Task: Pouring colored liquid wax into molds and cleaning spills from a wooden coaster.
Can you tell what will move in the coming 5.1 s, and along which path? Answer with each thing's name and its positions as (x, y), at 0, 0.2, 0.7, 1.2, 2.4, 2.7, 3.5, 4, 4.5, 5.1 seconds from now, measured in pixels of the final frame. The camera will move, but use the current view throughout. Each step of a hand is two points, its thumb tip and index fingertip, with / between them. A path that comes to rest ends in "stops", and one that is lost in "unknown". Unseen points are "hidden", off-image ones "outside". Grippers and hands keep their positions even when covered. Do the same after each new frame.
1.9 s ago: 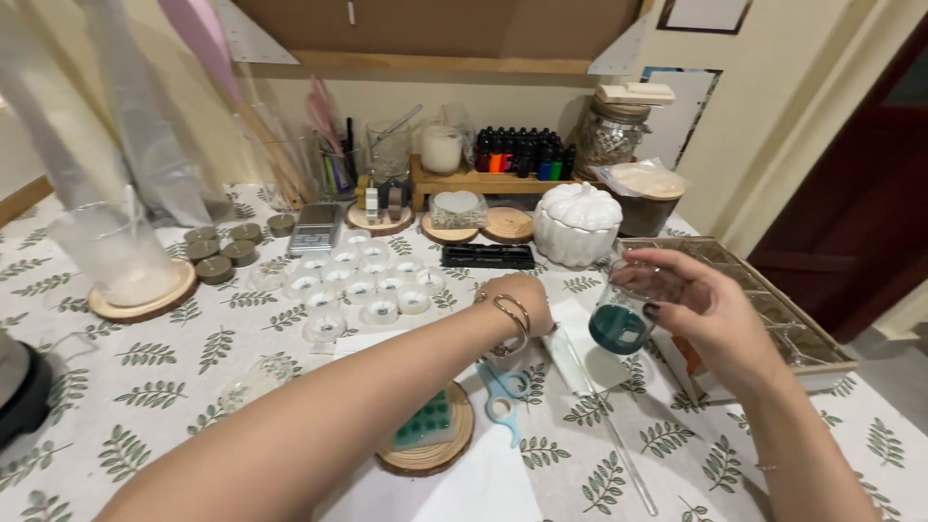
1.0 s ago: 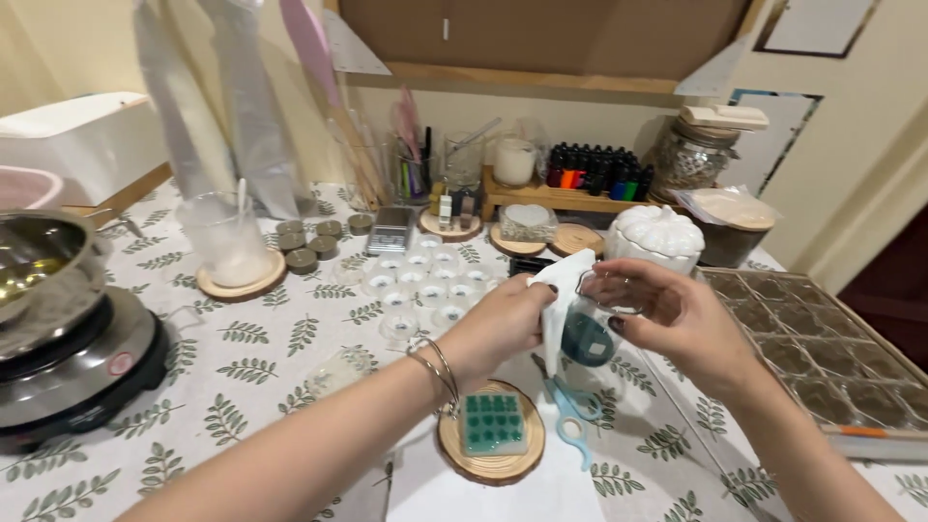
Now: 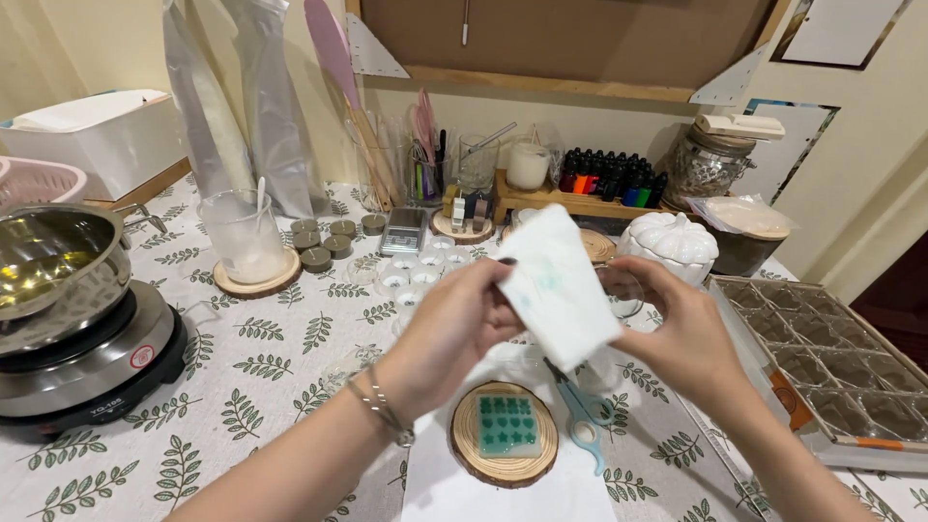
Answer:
small glass beaker of teal wax: (618, 299) (599, 317) (580, 330) (575, 334) (581, 327) stops
folded white paper tissue: (557, 286) (479, 266) (418, 272) (412, 282) (438, 312) (434, 307) (375, 280) (325, 269) (291, 265) (284, 262)
glass stirring rod: (705, 435) (705, 435) (705, 435) hidden (717, 443) (719, 432) (523, 221) (357, 169) (256, 200) (248, 187)
left hand: (506, 270)/(524, 286) (434, 251)/(461, 265) (364, 269)/(393, 265) (359, 272)/(395, 268) (388, 290)/(420, 290) (380, 287)/(416, 288) (311, 272)/(344, 264) (264, 270)/(296, 259) (233, 275)/(268, 264) (226, 269)/(258, 256)
right hand: (597, 330)/(613, 263) (612, 320)/(612, 273) (592, 333)/(592, 286) (586, 339)/(585, 292) (665, 406)/(687, 400) (677, 386)/(701, 384) (549, 225)/(536, 218) (399, 168)/(384, 163) (268, 174)/(255, 185) (274, 172)/(241, 150)

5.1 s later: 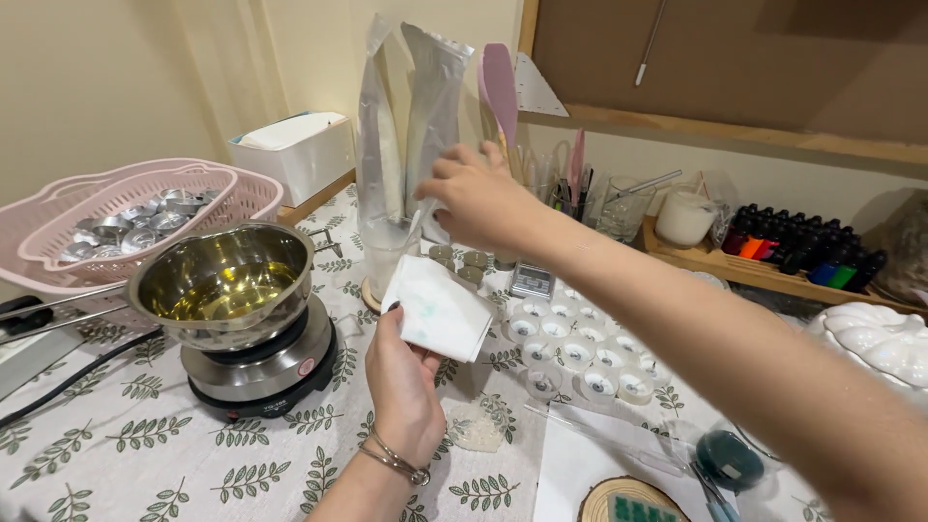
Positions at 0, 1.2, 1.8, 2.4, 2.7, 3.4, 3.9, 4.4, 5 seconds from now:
folded white paper tissue: (438, 307) (467, 290) (555, 338) (578, 370) (567, 360) (554, 342) (548, 337) (545, 333) (519, 318)
glass stirring rod: (413, 226) (441, 216) stops
round clear silicone mold: (476, 426) (504, 441) outside outside outside stops
wood slice coaster: (635, 507) (635, 507) (635, 507) (635, 507) (635, 507) outside outside outside (567, 512)
square silicone mold with teal shapes: (644, 512) (644, 512) (644, 512) (644, 512) (644, 512) outside outside outside (571, 503)
left hand: (391, 308)/(415, 296) (426, 301)/(442, 289) (506, 324)/(527, 329) (546, 348)/(563, 351) (531, 341)/(546, 342) (517, 328)/(531, 333) (509, 323)/(523, 326) (505, 318)/(522, 320) (479, 305)/(493, 302)
right hand: (444, 221)/(420, 198) (534, 490)/(503, 408) outside/(773, 514) outside outside outside/(711, 500) outside/(707, 505) outside/(688, 495) outside/(593, 451)

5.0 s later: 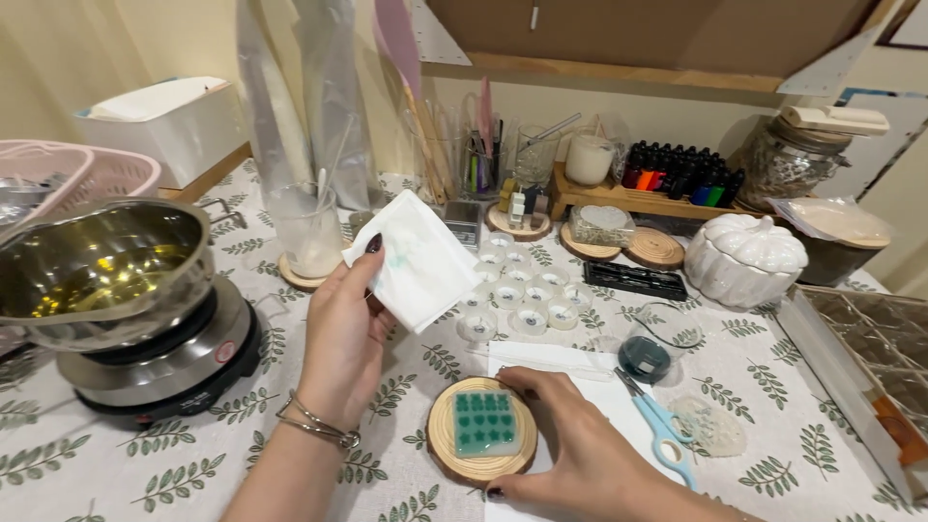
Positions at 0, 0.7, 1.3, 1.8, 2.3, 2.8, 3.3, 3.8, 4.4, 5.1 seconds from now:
folded white paper tissue: (416, 261) (395, 245) (390, 248) (535, 311) (542, 295) (542, 297) (537, 289) (530, 282) (448, 242) (480, 273)
round clear silicone mold: (706, 425) (706, 425) (706, 425) (706, 425) (706, 425) (706, 425) (706, 425) (706, 425) (712, 431) (719, 438)
wood slice coaster: (481, 431) (406, 408) (394, 401) stops
square silicone mold with teal shapes: (484, 422) (406, 399) (395, 398) stops
wood slice coaster with dark bark: (654, 248) (654, 248) (654, 248) (654, 248) (654, 248) (654, 248) (653, 249) (657, 244) (623, 366) (577, 468)
left hand: (372, 253)/(389, 250) (345, 241)/(367, 234) (343, 242)/(364, 235) (496, 282)/(527, 291) (506, 271)/(527, 281) (502, 271)/(519, 277) (497, 266)/(513, 272) (493, 265)/(514, 268) (423, 248)/(435, 238) (442, 265)/(456, 263)
right hand: (505, 485)/(502, 373) (413, 463)/(435, 354) (476, 432)/(483, 345) (681, 240)/(682, 215) (622, 259)/(642, 253) (601, 251)/(631, 242) (639, 266)/(655, 265) (618, 244)/(656, 251) (661, 434)/(607, 311) (721, 475)/(728, 408)

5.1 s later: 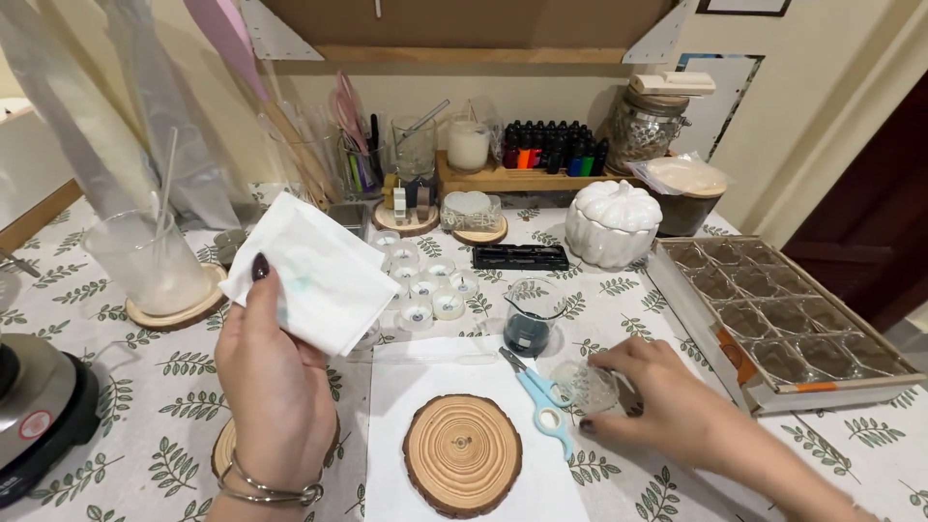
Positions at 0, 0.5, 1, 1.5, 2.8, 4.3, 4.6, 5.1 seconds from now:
small glass beaker of teal wax: (531, 319) (531, 319) (531, 319) (526, 315) (531, 393) (526, 389) (530, 410) (526, 412)
folded white paper tissue: (313, 274) (309, 272) (324, 273) (347, 301) (317, 333) stops
round clear silicone mold: (586, 390) (481, 429) (457, 439) stops
left hand: (260, 273)/(284, 268) (258, 274)/(274, 265) (275, 273)/(294, 267) (297, 296)/(323, 289) (265, 327)/(295, 318) stops
right hand: (585, 425)/(593, 360) (499, 472)/(489, 404) (528, 339)/(555, 271) (530, 327)/(531, 292) (531, 431)/(514, 358) (528, 424)/(507, 346) (524, 448)/(506, 369) (520, 455)/(501, 369)

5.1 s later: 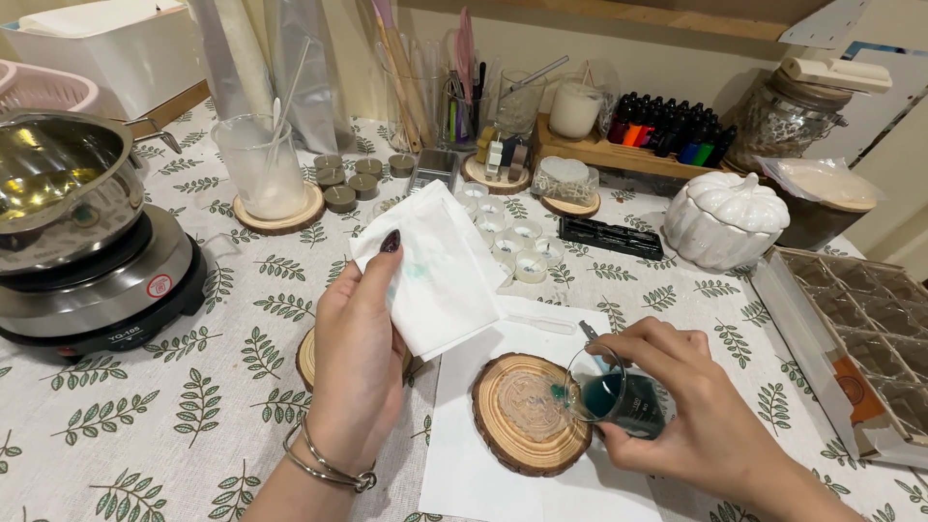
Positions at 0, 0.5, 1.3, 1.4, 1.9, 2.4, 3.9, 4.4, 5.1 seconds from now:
small glass beaker of teal wax: (616, 394) (617, 396) (617, 394) (617, 390) (610, 375) (585, 363) (582, 356) (628, 357) (618, 384)
right hand: (602, 435)/(593, 346) (609, 437)/(598, 356) (607, 433)/(594, 353) (610, 431)/(597, 353) (601, 412)/(594, 329) (581, 402)/(563, 319) (575, 394)/(562, 314) (638, 392)/(610, 314) (614, 419)/(596, 342)

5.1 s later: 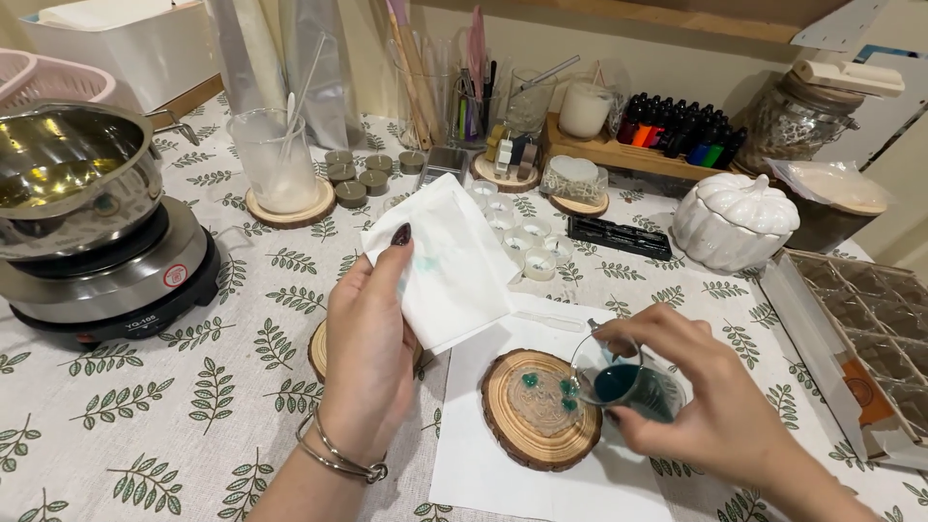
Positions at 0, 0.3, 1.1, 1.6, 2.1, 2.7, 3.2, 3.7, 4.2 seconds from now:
small glass beaker of teal wax: (624, 380) (606, 385) (593, 378) (592, 376) (590, 377) (599, 368) (603, 373) (592, 377) (592, 376)
right hand: (619, 414)/(602, 338) (601, 426)/(584, 340) (589, 417)/(576, 336) (585, 417)/(574, 334) (575, 415)/(566, 328) (590, 407)/(584, 321) (593, 412)/(585, 324) (586, 416)/(575, 332) (585, 416)/(575, 336)

